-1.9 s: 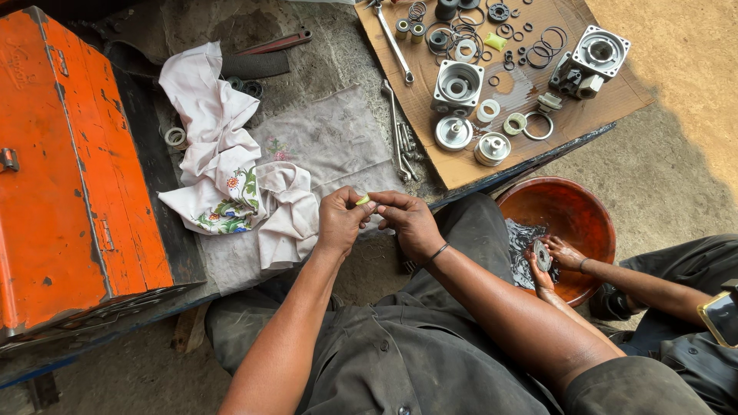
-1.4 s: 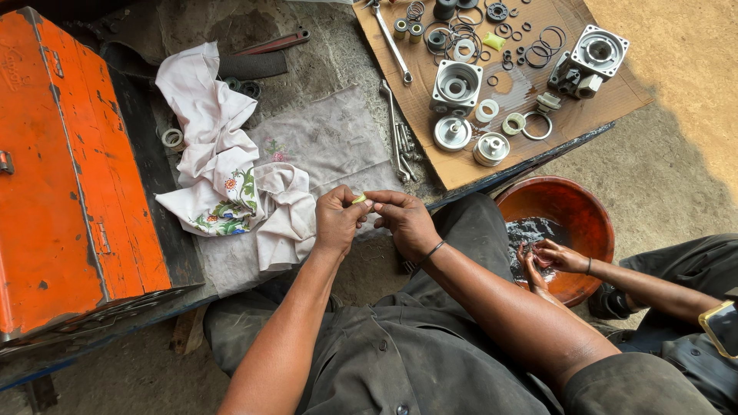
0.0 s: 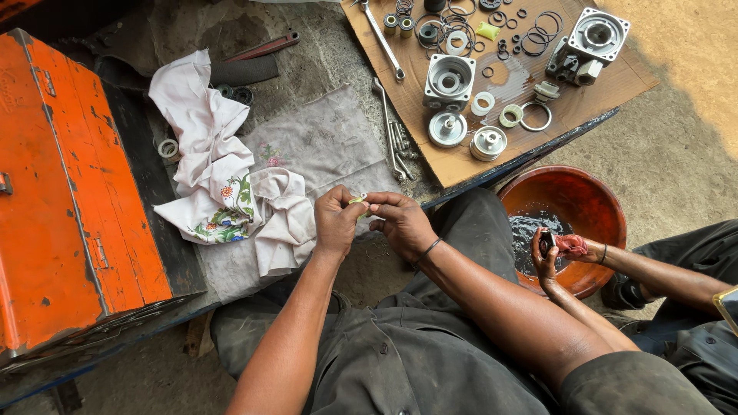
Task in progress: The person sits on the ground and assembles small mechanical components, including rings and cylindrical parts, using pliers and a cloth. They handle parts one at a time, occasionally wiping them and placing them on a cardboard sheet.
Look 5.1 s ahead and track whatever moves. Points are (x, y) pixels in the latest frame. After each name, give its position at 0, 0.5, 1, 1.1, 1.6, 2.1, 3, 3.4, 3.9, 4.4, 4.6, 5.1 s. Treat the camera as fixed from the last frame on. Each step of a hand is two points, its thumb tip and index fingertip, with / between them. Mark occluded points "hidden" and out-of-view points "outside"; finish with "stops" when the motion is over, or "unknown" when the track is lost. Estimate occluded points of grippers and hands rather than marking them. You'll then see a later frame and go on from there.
small yellow-green sachet: (357, 199) (352, 185) (340, 184) stops
white plastic cylindrical bushing: (482, 104) (482, 104) (482, 104) (482, 104) (486, 99) (452, 143) (353, 235) (349, 237) (350, 239) (351, 242) (349, 240) (349, 236)
left hand: (366, 202)/(354, 210) (362, 189)/(352, 184) (358, 188)/(339, 176) (357, 183)/(338, 171) (355, 188)/(346, 177) (391, 195)/(391, 173) (349, 242)/(353, 223) (352, 251)/(346, 223) (348, 253)/(343, 227) (349, 251)/(350, 230) (346, 252)/(345, 233) (340, 242)/(348, 228)
right hand: (374, 206)/(366, 200) (386, 200)/(375, 188) (440, 181)/(431, 170) (452, 174)/(445, 162) (486, 109)/(499, 69) (456, 159)/(474, 117) (394, 219)/(393, 236) (378, 227)/(380, 243) (378, 228)/(378, 246) (359, 265)/(351, 251) (366, 251)/(354, 245) (380, 247)/(360, 237)

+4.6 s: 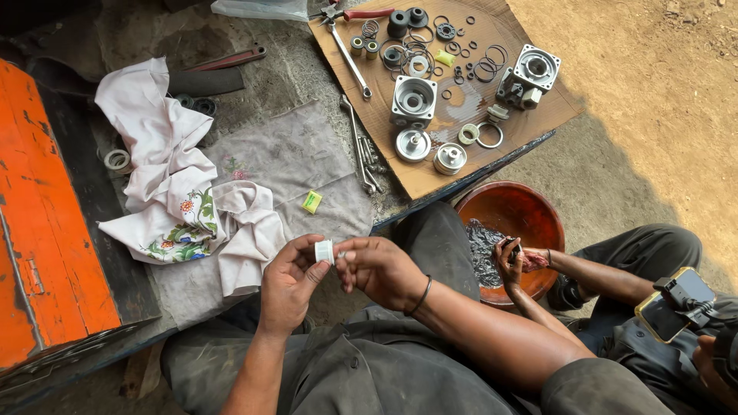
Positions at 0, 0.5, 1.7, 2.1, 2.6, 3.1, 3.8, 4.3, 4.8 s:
white plastic cylindrical bushing: (324, 251) (325, 247) (335, 230) (362, 206) (361, 212) (363, 209) (362, 202) stops
left hand: (324, 263)/(322, 244) (319, 252)/(325, 239) (331, 234)/(332, 222) (362, 213)/(359, 198) (360, 220)/(358, 206) (362, 214)/(361, 202) stops
right hand: (346, 261)/(332, 255) (361, 255)/(340, 246) (447, 118)/(443, 121) (474, 52)/(473, 55) (464, 112)/(474, 82) (418, 44)/(414, 6) (405, 54)/(366, 34) stops

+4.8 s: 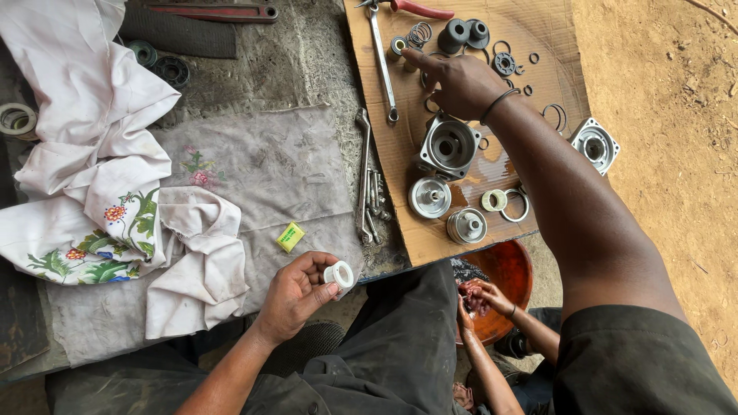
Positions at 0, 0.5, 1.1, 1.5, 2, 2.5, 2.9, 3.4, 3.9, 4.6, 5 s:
white plastic cylindrical bushing: (339, 276) (339, 275) (339, 275) (339, 274) (339, 275) (331, 272) (310, 323) (257, 370) (262, 393) (274, 396) (261, 380)
black rubber O-ring: hidden hidden hidden hidden (428, 92) (440, 108) (331, 331) (294, 362) (290, 381) (302, 372) (293, 368)
left hand: (335, 287)/(340, 265) (336, 287)/(340, 265) (336, 285)/(341, 265) (336, 286)/(341, 266) (336, 286)/(341, 265) (326, 282)/(337, 252) (304, 337)/(316, 306) (286, 362)/(286, 360) (290, 381)/(287, 376) (303, 390)/(300, 382) (290, 370)/(288, 369)
right hand: (438, 91)/(403, 46) (432, 98)/(401, 55) (437, 79)/(426, 66) (430, 86)/(427, 80) (430, 89)/(427, 85) (450, 110)/(448, 101) (336, 327)/(330, 317) (310, 360)/(313, 352) (304, 387)/(292, 373) (302, 363)/(319, 366) (302, 376)/(299, 357)

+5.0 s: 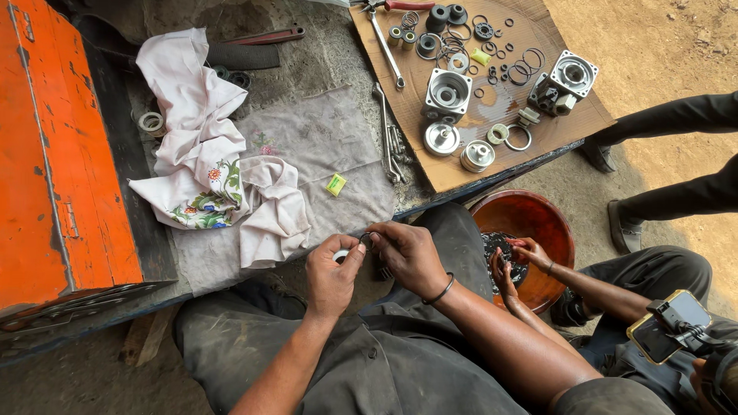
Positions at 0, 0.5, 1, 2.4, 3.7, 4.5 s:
white plastic cylindrical bushing: (341, 255) (341, 254) (350, 252) (362, 247) (343, 261) (348, 261)
left hand: (362, 244)/(360, 247) (359, 243)/(360, 246) (339, 240)/(353, 236) (357, 254)/(367, 227) (353, 255)/(359, 249) (351, 256)/(361, 244)
right hand: (372, 237)/(367, 225) (369, 245)/(370, 244) (366, 247)/(365, 247) (370, 239)/(378, 244) (356, 271)/(357, 266) (360, 265)/(358, 267)

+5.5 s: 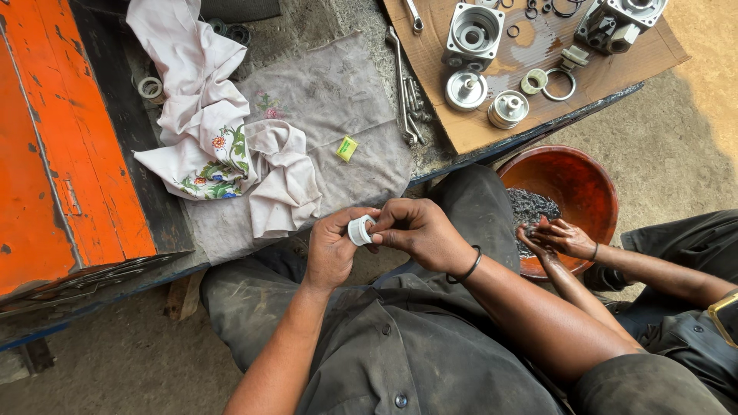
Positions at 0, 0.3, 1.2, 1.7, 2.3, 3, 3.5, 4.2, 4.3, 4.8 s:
white plastic cylindrical bushing: (361, 231) (359, 231) (359, 232) (362, 237) (363, 236) (346, 220) (356, 219) (379, 203) (381, 200) (378, 190)
left hand: (372, 222)/(380, 215) (368, 223)/(378, 214) (372, 226)/(379, 214) (373, 231)/(382, 219) (365, 231)/(380, 213) (345, 217)/(359, 204) (348, 214)/(365, 196) (364, 203)/(384, 195) (380, 200)/(388, 187) (370, 179)/(387, 179)
right hand: (373, 240)/(373, 236) (374, 237)/(369, 232) (372, 240)/(368, 234) (379, 245)/(375, 241) (385, 243)/(379, 234) (386, 235)/(366, 209) (381, 241)/(362, 231) (389, 218)/(388, 207) (397, 216)/(388, 202) (396, 218)/(385, 188)

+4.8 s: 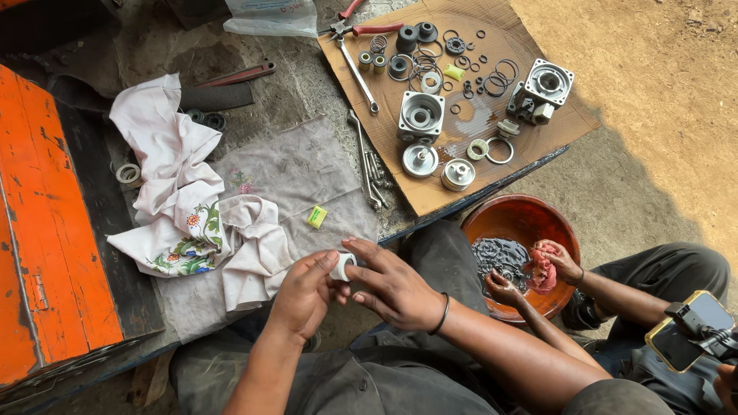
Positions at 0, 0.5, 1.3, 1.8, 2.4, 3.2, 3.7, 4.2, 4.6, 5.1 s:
white plastic cylindrical bushing: (343, 266) (350, 244) (356, 266) (350, 255) (368, 205) (374, 205) stops
flat white plastic washer: (430, 82) (430, 82) (430, 82) (430, 82) (430, 82) (439, 63) (404, 89) stops
left hand: (334, 255)/(352, 252) (352, 243)/(353, 238) (350, 252)/(358, 258) (356, 263)/(347, 246) (374, 212)/(360, 195) (379, 210)/(366, 194) stops
right hand: (360, 294)/(348, 265) (369, 265)/(354, 244) (364, 277)/(362, 266) (362, 273)/(356, 252) (460, 75)/(459, 70) (447, 64)/(448, 63) (415, 57)/(415, 59) (436, 68)/(434, 63) (440, 59)/(436, 59) (435, 58)/(436, 58)

